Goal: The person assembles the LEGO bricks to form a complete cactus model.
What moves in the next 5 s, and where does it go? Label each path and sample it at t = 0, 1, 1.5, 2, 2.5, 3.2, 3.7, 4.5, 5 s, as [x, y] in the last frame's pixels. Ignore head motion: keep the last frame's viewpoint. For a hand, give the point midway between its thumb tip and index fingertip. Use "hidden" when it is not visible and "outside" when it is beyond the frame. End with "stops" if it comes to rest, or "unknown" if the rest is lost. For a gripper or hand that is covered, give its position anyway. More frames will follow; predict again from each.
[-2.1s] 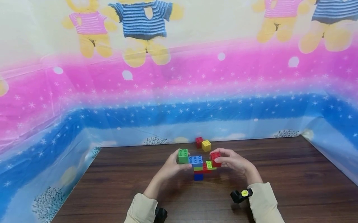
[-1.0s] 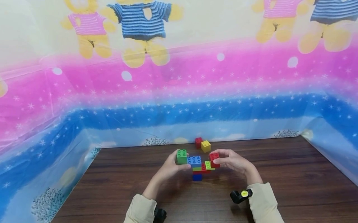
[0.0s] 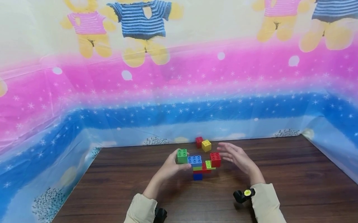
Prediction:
yellow square LEGO brick: [206, 146] [206, 146] [206, 146] [207, 145] [206, 146] [218, 148] [216, 143] [197, 155] [196, 154]
right hand: [217, 143] [209, 141] [205, 142] [201, 142] [202, 142] [215, 142] [213, 138] [191, 151] [190, 151]

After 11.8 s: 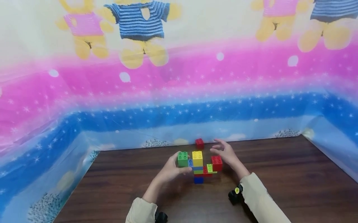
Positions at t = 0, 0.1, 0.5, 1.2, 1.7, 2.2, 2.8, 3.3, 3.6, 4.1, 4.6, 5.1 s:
red square LEGO brick: [200, 144] [200, 144] [200, 144] [200, 143] [200, 145] [199, 146] [205, 146] [206, 150] [209, 151] [210, 149] [209, 142] [202, 143]
right hand: [207, 142] [205, 141] [199, 140] [197, 140] [197, 141] [196, 143] [202, 144] [203, 147] [205, 145] [205, 144] [203, 139] [196, 141]

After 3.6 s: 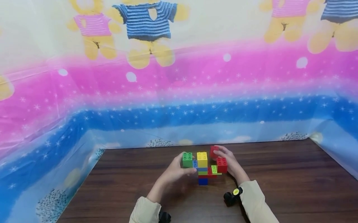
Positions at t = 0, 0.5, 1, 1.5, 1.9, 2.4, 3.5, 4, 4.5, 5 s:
red square LEGO brick: [214, 152] [215, 150] [214, 144] [207, 144] [202, 149] stops
right hand: [210, 146] [210, 145] [208, 140] [200, 142] [196, 147] [195, 147] [197, 149] stops

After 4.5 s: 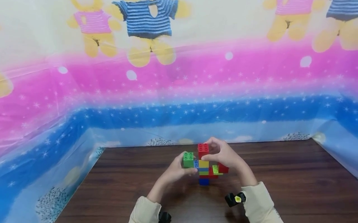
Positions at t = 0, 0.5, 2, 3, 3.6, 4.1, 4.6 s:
multicolored LEGO cactus model: [204, 172] [204, 172] [206, 172] [208, 170] [200, 162] stops
red square LEGO brick: [223, 168] [223, 168] [228, 168] [230, 166] [219, 155] stops
yellow square LEGO brick: [204, 164] [204, 164] [208, 161] [208, 154] [198, 148] stops
red square LEGO brick: [204, 151] [203, 151] [209, 146] [208, 141] [197, 136] [197, 137] [198, 142]
left hand: [192, 160] [192, 160] [192, 152] [194, 153] [186, 148] [184, 147] [182, 150]
right hand: [198, 150] [198, 150] [203, 144] [207, 138] [206, 154] [207, 156] [206, 158]

